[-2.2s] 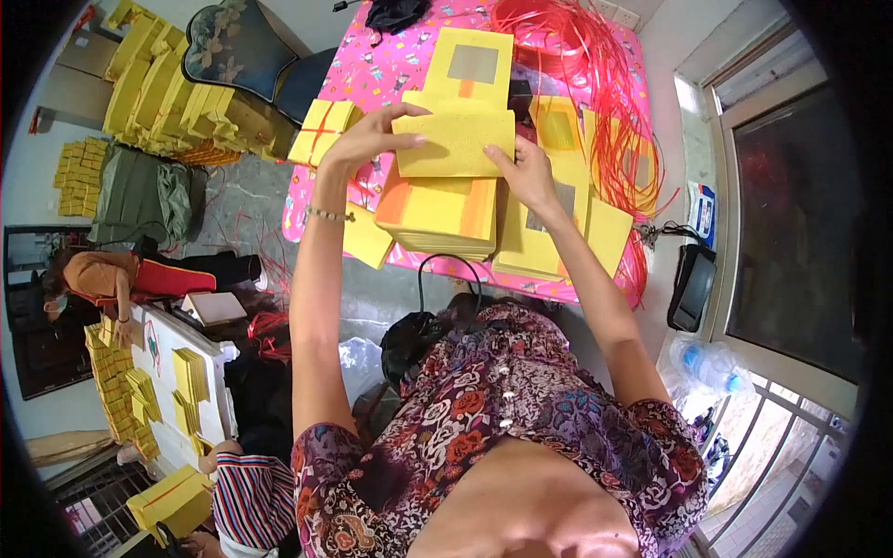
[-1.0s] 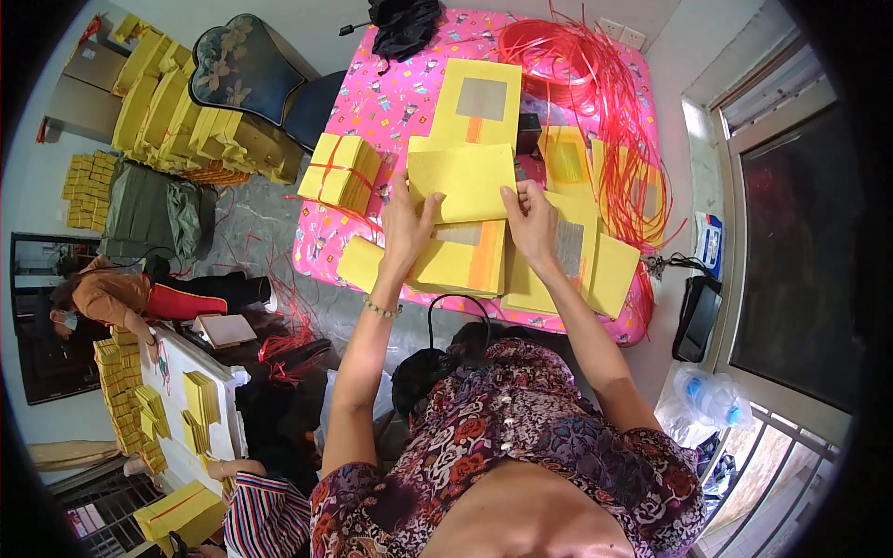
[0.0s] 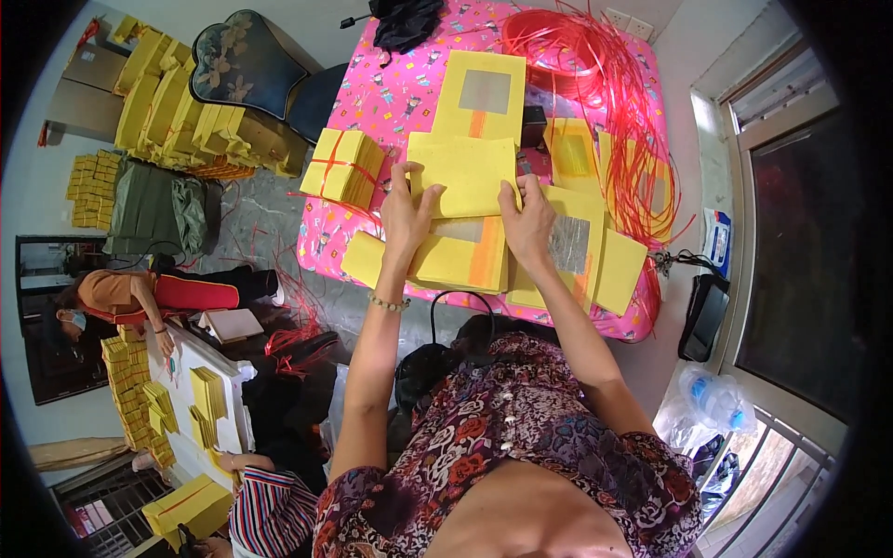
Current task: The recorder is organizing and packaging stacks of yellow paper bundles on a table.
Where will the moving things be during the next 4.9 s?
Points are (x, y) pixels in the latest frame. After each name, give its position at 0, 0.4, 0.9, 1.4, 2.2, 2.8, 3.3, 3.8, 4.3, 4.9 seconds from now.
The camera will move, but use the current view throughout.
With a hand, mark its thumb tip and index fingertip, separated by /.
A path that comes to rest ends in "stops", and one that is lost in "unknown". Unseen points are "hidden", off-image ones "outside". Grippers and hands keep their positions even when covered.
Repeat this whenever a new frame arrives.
yellow joss paper sheet: (463, 179) (462, 177) (463, 174) (462, 173) (467, 173) (461, 163) (468, 157) (482, 157) (484, 157) (464, 163)
left hand: (439, 188)/(414, 170) (438, 186)/(413, 167) (437, 184)/(412, 166) (439, 184)/(413, 167) (452, 187)/(441, 183) (470, 198)/(444, 183) (488, 189)/(460, 180) (490, 194)/(462, 181) (486, 193)/(454, 181) (450, 201)/(433, 192)
right hand: (504, 185)/(517, 189) (502, 183)/(515, 188) (501, 183)/(515, 185) (501, 183)/(516, 183) (500, 180)/(516, 181) (497, 179)/(511, 176) (512, 168)/(526, 168) (517, 184)/(523, 193) (507, 185)/(519, 185) (482, 194)/(509, 178)

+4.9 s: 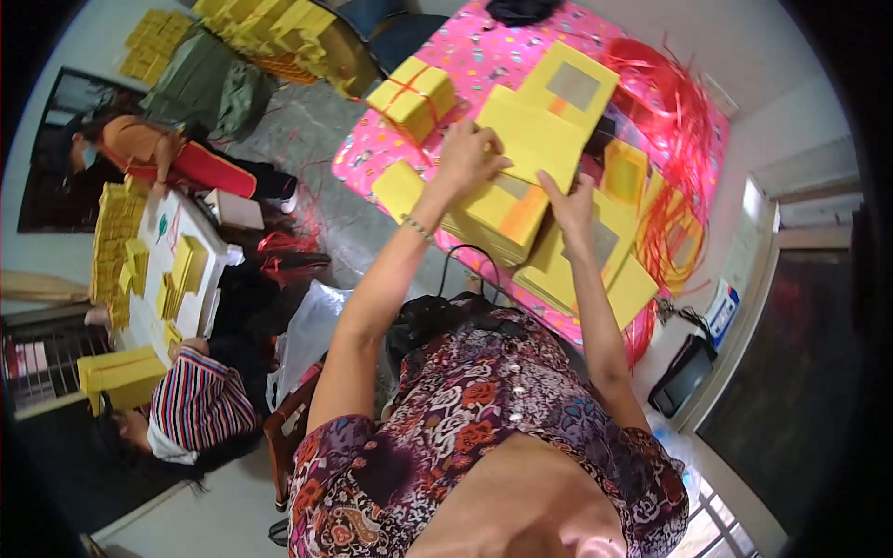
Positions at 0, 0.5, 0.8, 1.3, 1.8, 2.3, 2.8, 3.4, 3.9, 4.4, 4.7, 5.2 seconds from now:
yellow joss paper sheet: (533, 139) (533, 145) (531, 146) (531, 141) (532, 142) (536, 137) (415, 130) (378, 172) (435, 117) (490, 121) (464, 130) (389, 169)
small stack of folded yellow papers: (398, 190) (398, 190) (398, 190) (398, 190) (398, 190) (398, 190) (398, 190) (398, 190) (398, 190) (400, 200) (369, 182) (325, 203)
left hand: (508, 166)/(495, 152) (498, 168)/(493, 153) (488, 165)/(495, 154) (484, 163)/(493, 151) (487, 163)/(486, 150) (494, 158)/(471, 109) (381, 155)/(384, 143) (321, 192)/(328, 171) (392, 201)/(385, 179) (418, 199)/(430, 190) (382, 188)/(376, 171) (346, 195)/(355, 178)
right hand: (538, 173)/(565, 172) (527, 178)/(572, 173) (544, 184)/(568, 183) (530, 174)/(591, 153) (543, 177)/(603, 159) (562, 177)/(572, 172) (476, 182)/(487, 166) (431, 176)/(431, 165) (487, 149)/(490, 133) (535, 168)/(538, 153) (506, 173)/(510, 150) (418, 209)/(422, 194)

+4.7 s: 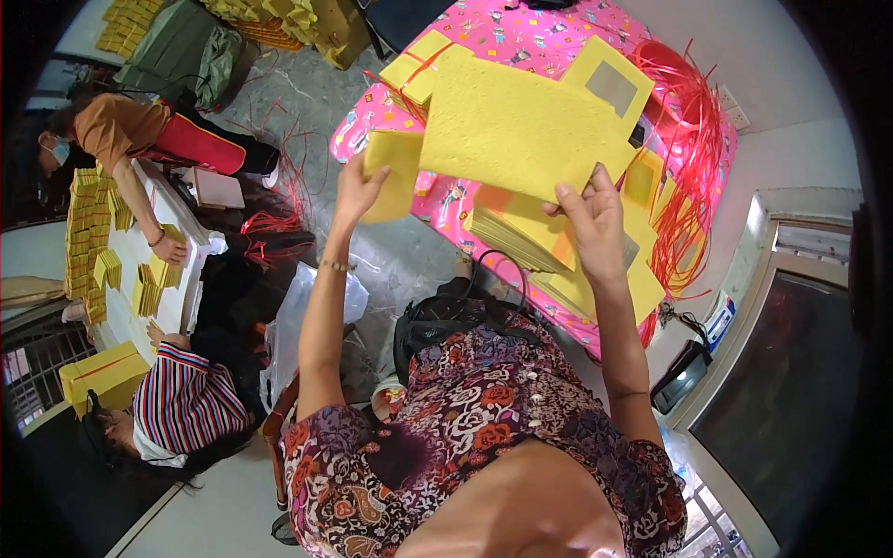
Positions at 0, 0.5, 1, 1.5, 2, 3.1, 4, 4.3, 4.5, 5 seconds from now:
yellow joss paper sheet: (519, 130) (417, 158) (404, 172) (390, 177) (423, 172) stops
small stack of folded yellow papers: (391, 174) (369, 230) (371, 252) (394, 192) (429, 180) hidden hidden hidden hidden hidden
yellow joss paper sheet: (527, 220) (527, 220) (527, 220) (527, 220) (527, 220) (580, 181) (566, 181) (565, 167) (573, 160) (597, 166)
left hand: (389, 172)/(383, 153) (359, 187)/(368, 165) (365, 195)/(362, 174) (380, 183)/(368, 171) (412, 174)/(396, 165) (481, 196)/(480, 169) (537, 219)/(547, 193) (537, 185)/(545, 177) (549, 185)/(557, 174) (554, 157)/(550, 129)
right hand: (560, 184)/(563, 157) (454, 213)/(454, 193) (436, 223)/(440, 203) (546, 252)/(547, 234) (552, 266)/(570, 240) (557, 236)/(559, 233) (579, 227)/(578, 224) (591, 209)/(597, 191) (598, 201)/(600, 186) (622, 185)/(615, 174)

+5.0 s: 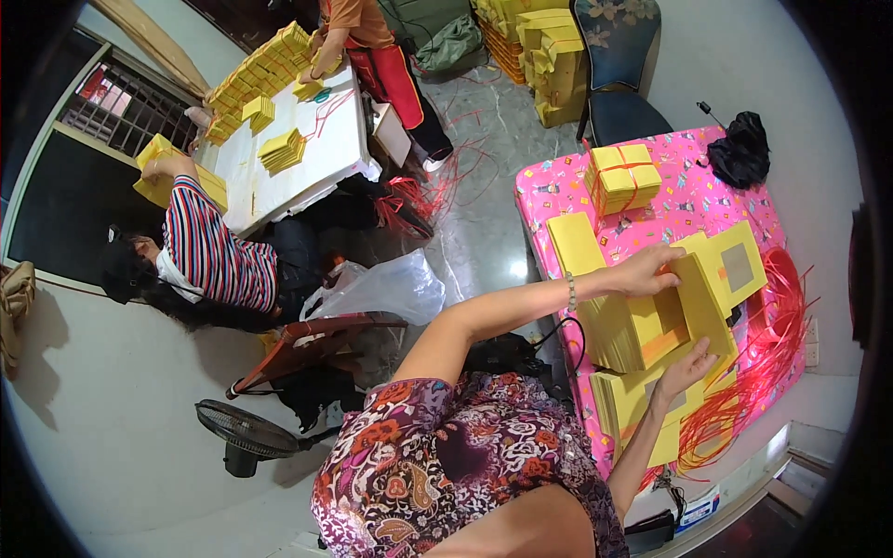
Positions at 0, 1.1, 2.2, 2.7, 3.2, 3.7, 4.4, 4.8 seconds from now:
yellow joss paper sheet: (705, 304) (715, 292) (672, 302) (662, 303) stops
left hand: (675, 289)/(684, 267) (685, 278)/(698, 224) (644, 285)/(649, 261) (637, 285)/(646, 249) (634, 283)/(646, 255) (635, 279)/(641, 259) stops
right hand: (706, 340)/(705, 332) (715, 326)/(732, 315) (667, 342)/(666, 342) (662, 338)/(656, 352) stops

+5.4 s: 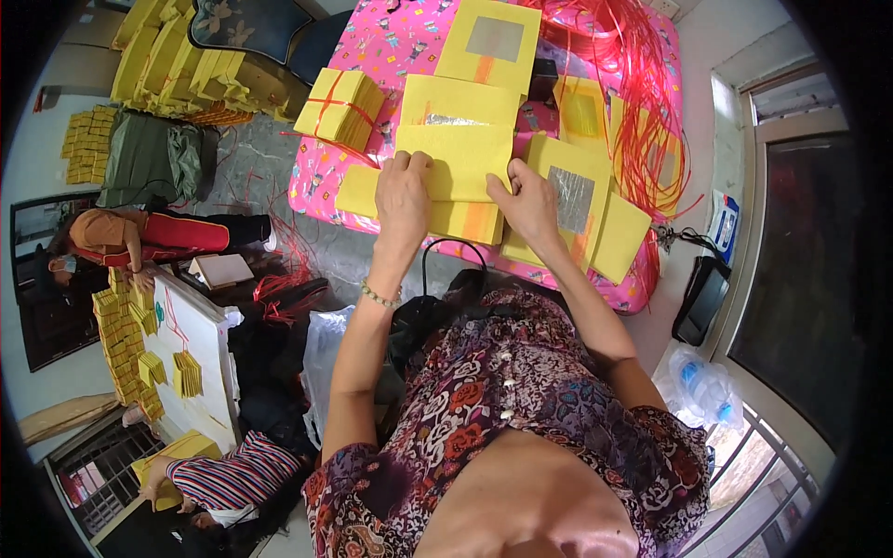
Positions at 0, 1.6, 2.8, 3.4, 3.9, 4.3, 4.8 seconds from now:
yellow joss paper sheet: (455, 162) (442, 174) (428, 176) (424, 180) (361, 192) (313, 206) (366, 198)
left hand: (425, 179)/(423, 161) (455, 222)/(432, 186) (455, 247)/(436, 191) (451, 200)/(436, 181) (402, 171)/(391, 159) (335, 207)/(336, 201) (378, 203)/(377, 201)
right hand: (489, 180)/(515, 192) (484, 223)/(479, 195) (486, 231)/(469, 199) (494, 189)/(489, 171) (470, 211)/(460, 190) (535, 206)/(528, 187) (549, 219)/(543, 202)

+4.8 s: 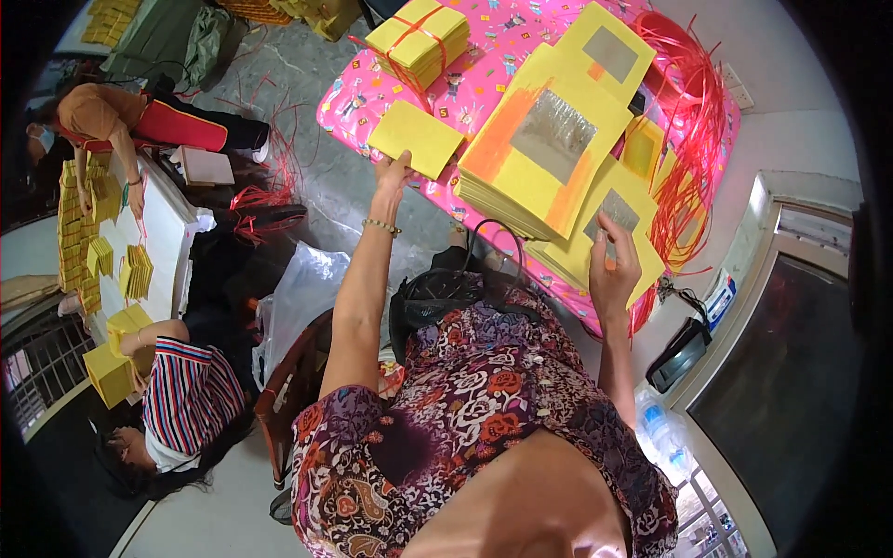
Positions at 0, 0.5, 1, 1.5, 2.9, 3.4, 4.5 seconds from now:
yellow joss paper sheet: (416, 139) (416, 138) (438, 133) stops
yellow joss paper sheet: (550, 137) (550, 137) (550, 137) (550, 131) (548, 119) (566, 107) (559, 104)
left hand: (409, 149)/(407, 147) (406, 145)/(397, 149) (422, 137)/(417, 125) (464, 156)/(465, 139) (514, 112)/(510, 95) (542, 114)/(548, 77) (559, 173)/(572, 123)
right hand: (600, 235)/(601, 217) (551, 237)/(564, 217) (555, 219)/(561, 213) (558, 210)/(558, 206) (598, 141)/(596, 142) (605, 107)/(606, 112) (584, 94)/(590, 83)

